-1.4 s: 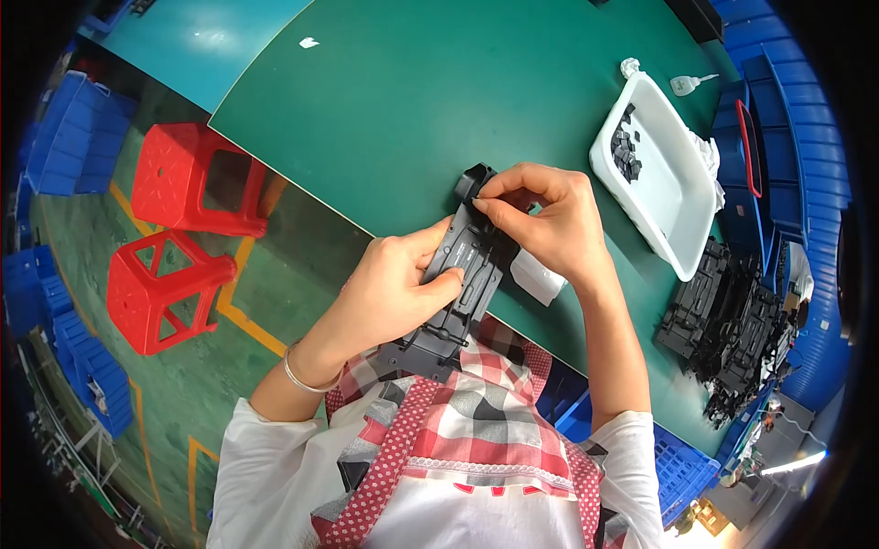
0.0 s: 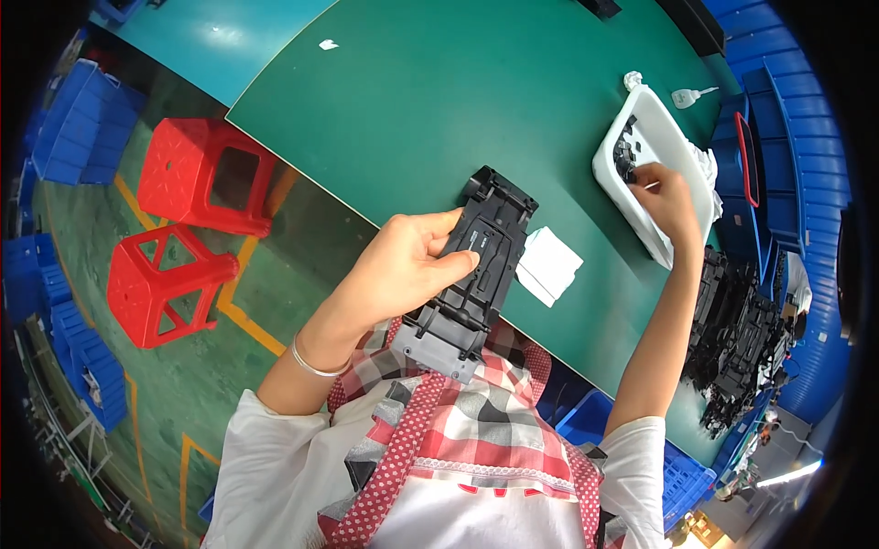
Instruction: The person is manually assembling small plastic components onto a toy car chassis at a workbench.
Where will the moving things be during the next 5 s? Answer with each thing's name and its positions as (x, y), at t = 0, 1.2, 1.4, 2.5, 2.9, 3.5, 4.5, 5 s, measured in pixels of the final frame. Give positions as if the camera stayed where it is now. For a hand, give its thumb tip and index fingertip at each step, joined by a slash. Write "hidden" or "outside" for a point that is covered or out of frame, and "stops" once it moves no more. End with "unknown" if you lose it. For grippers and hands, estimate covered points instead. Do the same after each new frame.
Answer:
small black plastic piece: hidden (640, 216) (621, 228) (549, 269) (550, 271) (549, 242) (524, 233) (524, 236)
right hand: (638, 179)/(640, 173) (639, 223)/(633, 207) (626, 235)/(612, 222) (560, 274)/(558, 267) (558, 280)/(557, 273) (561, 247)/(560, 242) (534, 242)/(528, 231) (534, 246)/(530, 235)

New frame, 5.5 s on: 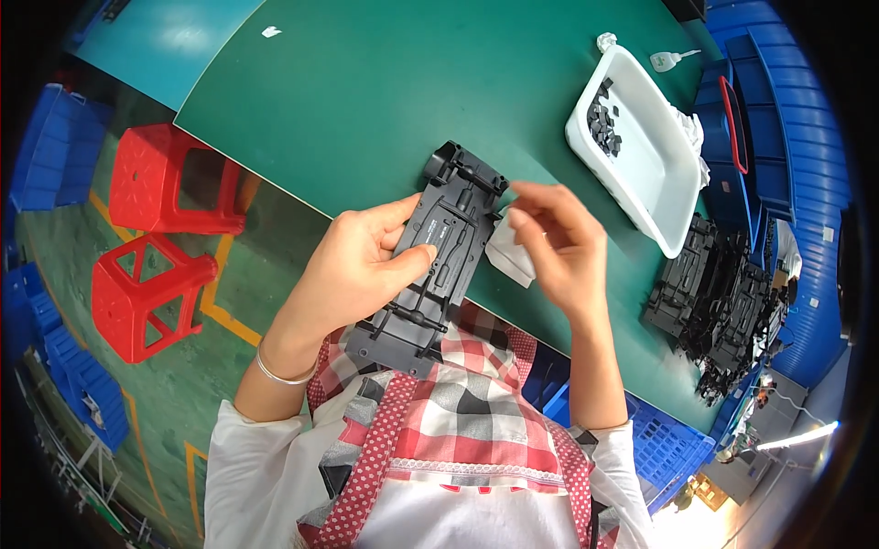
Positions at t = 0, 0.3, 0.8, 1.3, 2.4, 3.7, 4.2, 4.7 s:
black toy car chassis: (434, 257) (448, 243) (773, 287) (769, 344) hidden hidden hidden hidden
black toy car chassis: hidden hidden hidden outside (418, 20) (377, 193) (416, 271) (408, 273)
left hand: (430, 245)/(449, 204) (445, 232)/(454, 178) (615, 211)/(617, 133) outside (415, 8)/outside (367, 152)/(355, 148) (390, 251)/(408, 212) (399, 256)/(419, 219)
right hand: (520, 215)/(517, 193) (540, 242)/(534, 236) (768, 322)/(770, 314) (766, 365)/(760, 364) (620, 158)/(620, 158) (553, 251)/(550, 238) (540, 253)/(538, 246) (541, 251)/(536, 244)

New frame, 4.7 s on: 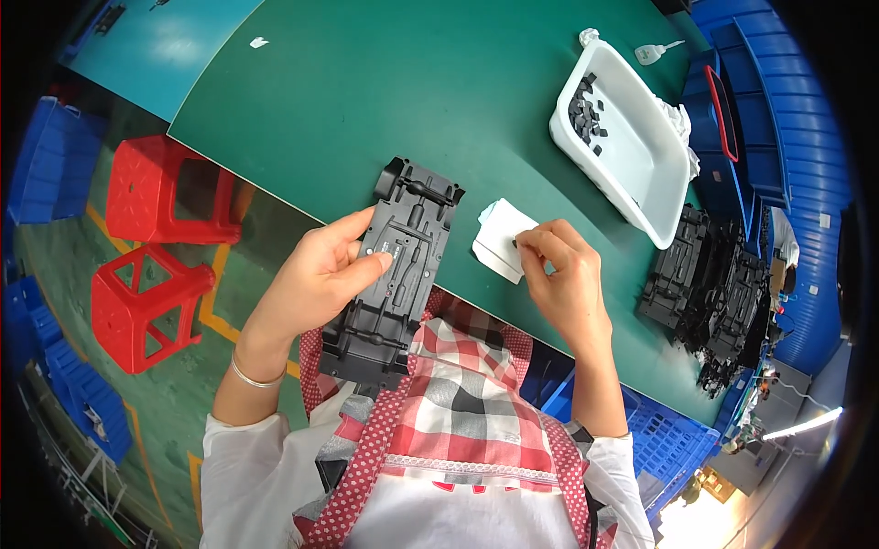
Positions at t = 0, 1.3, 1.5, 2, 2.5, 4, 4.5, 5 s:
small black plastic piece: (515, 243) (414, 196) (411, 196) (411, 197) (409, 198) hidden hidden hidden
small black plastic piece: hidden hidden hidden hidden hidden (631, 165) (514, 244) (512, 245)
left hand: (386, 257)/(405, 221) (397, 267)/(412, 226) (396, 266)/(413, 228) (395, 266)/(413, 228) (395, 265)/(413, 228) (384, 258)/(418, 239) (385, 262)/(414, 228) (392, 252)/(422, 227)
right hand: (529, 247)/(523, 241) (423, 204)/(425, 194) (422, 204)/(424, 194) (422, 204)/(423, 194) (427, 204)/(421, 191) (633, 174)/(626, 162) (528, 251)/(524, 243) (526, 253)/(523, 247)

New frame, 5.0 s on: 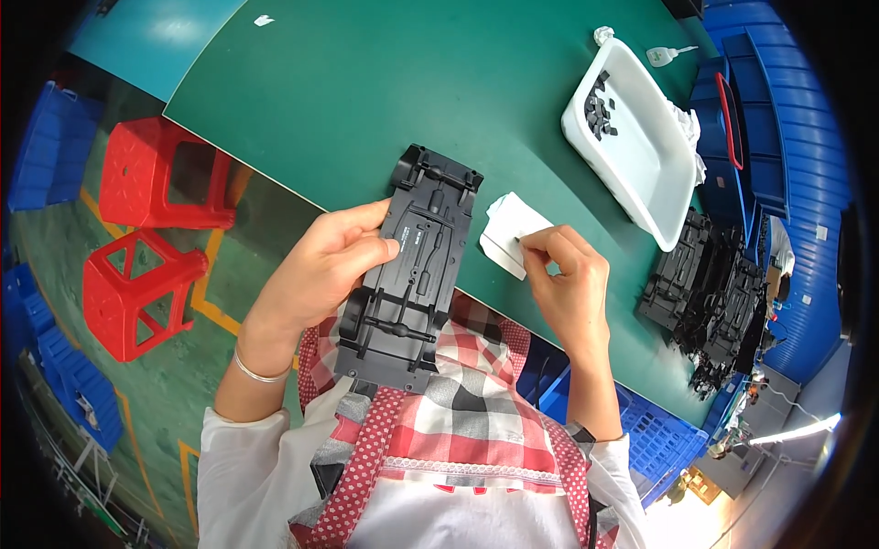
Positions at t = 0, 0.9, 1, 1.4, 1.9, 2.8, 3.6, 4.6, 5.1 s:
black toy car chassis: (412, 266) (408, 266) (408, 264) (409, 262) (410, 261) (410, 261) (413, 263) (621, 209) (742, 328)
small black plastic piece: (519, 240) (532, 228) (514, 218) (476, 211) (471, 214) (470, 217) (477, 214) hidden hidden
left hand: (398, 243)/(430, 218) (389, 250)/(417, 205) (393, 241)/(413, 205) (395, 245)/(403, 195) (398, 245)/(405, 192) (398, 244)/(406, 201) (403, 232)/(429, 201) (583, 204)/(584, 148) outside
right hand: (533, 249)/(531, 243) (545, 239)/(540, 231) (529, 227)/(525, 217) (486, 221)/(482, 209) (482, 224)/(479, 212) (485, 231)/(480, 221) (498, 220)/(499, 200) (602, 267)/(607, 242) (749, 345)/(748, 339)

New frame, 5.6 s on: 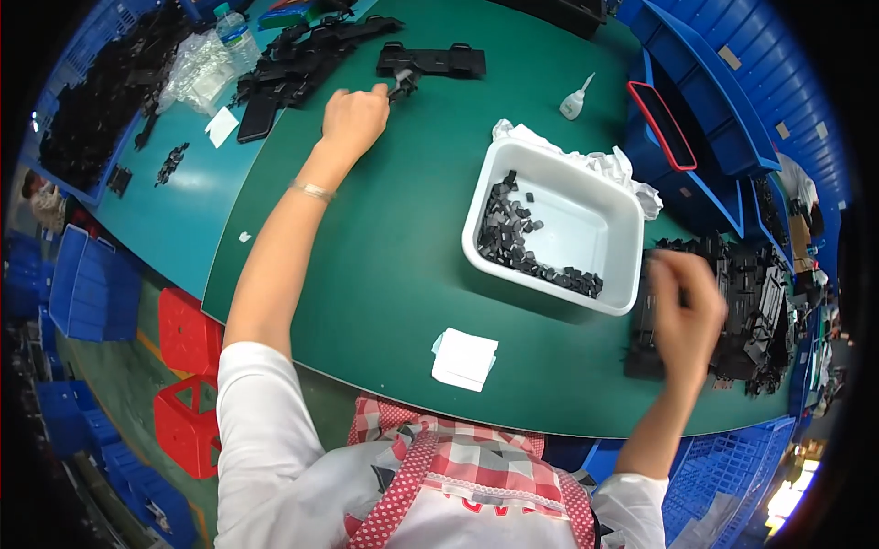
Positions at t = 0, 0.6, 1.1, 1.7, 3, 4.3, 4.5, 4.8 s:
black toy car chassis: (391, 91) (324, 260) (301, 305) (353, 402) (372, 399) stops
small black plastic piece: hidden (531, 222) (558, 218) (557, 229) (475, 356) (398, 341) (382, 338) (380, 337)
left hand: (380, 106)/(375, 96) (300, 258)/(294, 256) (324, 269)/(303, 267) (339, 361)/(374, 346) (359, 366)/(405, 366) (362, 362)/(402, 359) stops
right hand: (668, 271)/(671, 259) (542, 230)/(536, 215) (560, 221)/(563, 218) (555, 232)/(560, 225) (486, 361)/(481, 355) (411, 349)/(404, 337) (389, 344)/(388, 334) unknown

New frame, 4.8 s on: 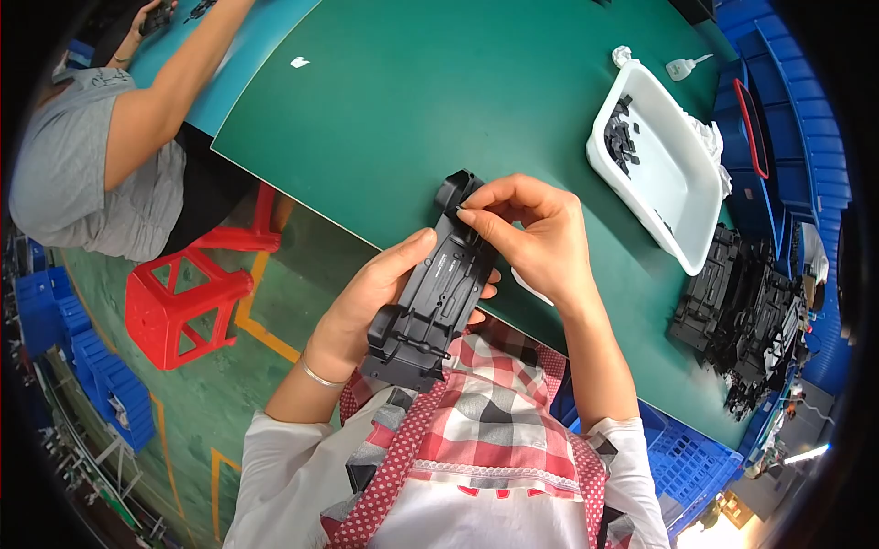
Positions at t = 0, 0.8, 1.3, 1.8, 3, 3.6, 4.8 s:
small black plastic piece: (463, 207) (453, 203) (445, 206) hidden hidden hidden hidden
small black plastic piece: hidden hidden hidden hidden (603, 259) (556, 266) (557, 267)
left hand: (429, 229)/(476, 243) (430, 228)/(478, 244) (423, 219)/(479, 241) (443, 212)/(498, 240) (419, 221)/(482, 236) (423, 224)/(483, 241) (438, 231)/(486, 243)

